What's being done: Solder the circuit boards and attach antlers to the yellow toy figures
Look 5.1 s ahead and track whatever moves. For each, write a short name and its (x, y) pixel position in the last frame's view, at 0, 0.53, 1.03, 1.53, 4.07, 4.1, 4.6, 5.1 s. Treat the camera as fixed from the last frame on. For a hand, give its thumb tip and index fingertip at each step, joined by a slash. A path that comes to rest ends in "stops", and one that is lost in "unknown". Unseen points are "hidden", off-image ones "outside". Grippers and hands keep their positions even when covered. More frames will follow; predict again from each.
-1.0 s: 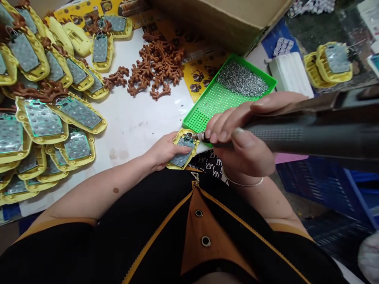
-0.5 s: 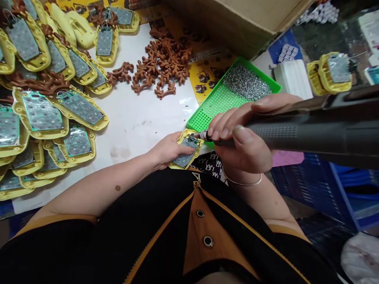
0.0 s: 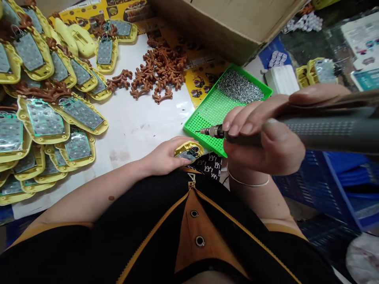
dark grey electric screwdriver: (302, 129) (313, 132) (291, 136) (272, 140) (306, 145) (297, 146) (261, 146) (261, 147)
yellow toy shell with circuit board: (189, 151) (190, 157) (179, 154) (176, 155) (163, 136) stops
left hand: (191, 162)/(197, 146) (182, 160)/(203, 147) (186, 159)/(186, 150) (186, 157)/(184, 149) (172, 131)/(167, 125) stops
right hand: (271, 127)/(285, 120) (271, 143)/(302, 120) unknown

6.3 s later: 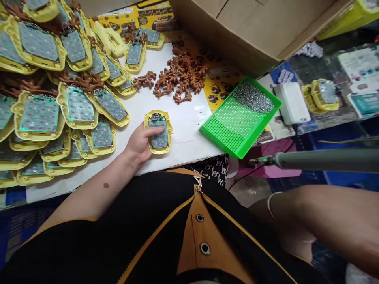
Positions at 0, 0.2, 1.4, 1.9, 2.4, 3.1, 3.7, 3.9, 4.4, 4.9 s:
yellow toy shell with circuit board: (158, 133) (153, 133) (158, 143) (156, 143) (156, 146) (159, 152) (158, 154) (159, 154) (157, 150) (158, 149)
brown plastic antler: hidden hidden (163, 115) (157, 114) (158, 118) hidden hidden hidden (162, 124) (163, 124)
brown plastic antler: hidden hidden (173, 123) (170, 125) (169, 127) (167, 126) (173, 136) (170, 128) (173, 133) (174, 133)
left hand: (166, 129)/(164, 121) (161, 130)/(157, 122) (167, 140)/(166, 131) (166, 141)/(165, 132) (165, 144)/(165, 136) (169, 153)/(169, 144) (169, 154)/(167, 148) (169, 155)/(169, 147) (165, 148)/(167, 141) (167, 149)/(167, 141)

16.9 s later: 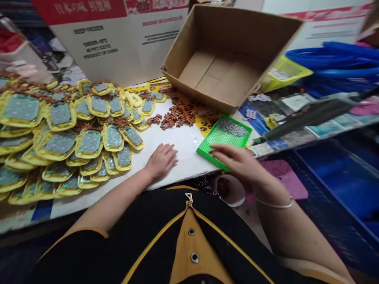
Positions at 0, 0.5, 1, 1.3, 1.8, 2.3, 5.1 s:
left hand: (176, 159)/(176, 152) (148, 185)/(141, 190) (143, 210)/(151, 197) (146, 200)/(152, 189) (157, 194)/(160, 182) (158, 194)/(163, 184) (152, 243)/(150, 245)

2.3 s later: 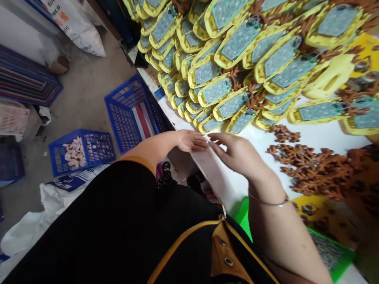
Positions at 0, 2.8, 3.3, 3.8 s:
yellow toy shell with antlers: hidden (167, 144) (163, 127) (145, 61)
left hand: (194, 153)/(203, 154) (165, 147)/(164, 146) unknown

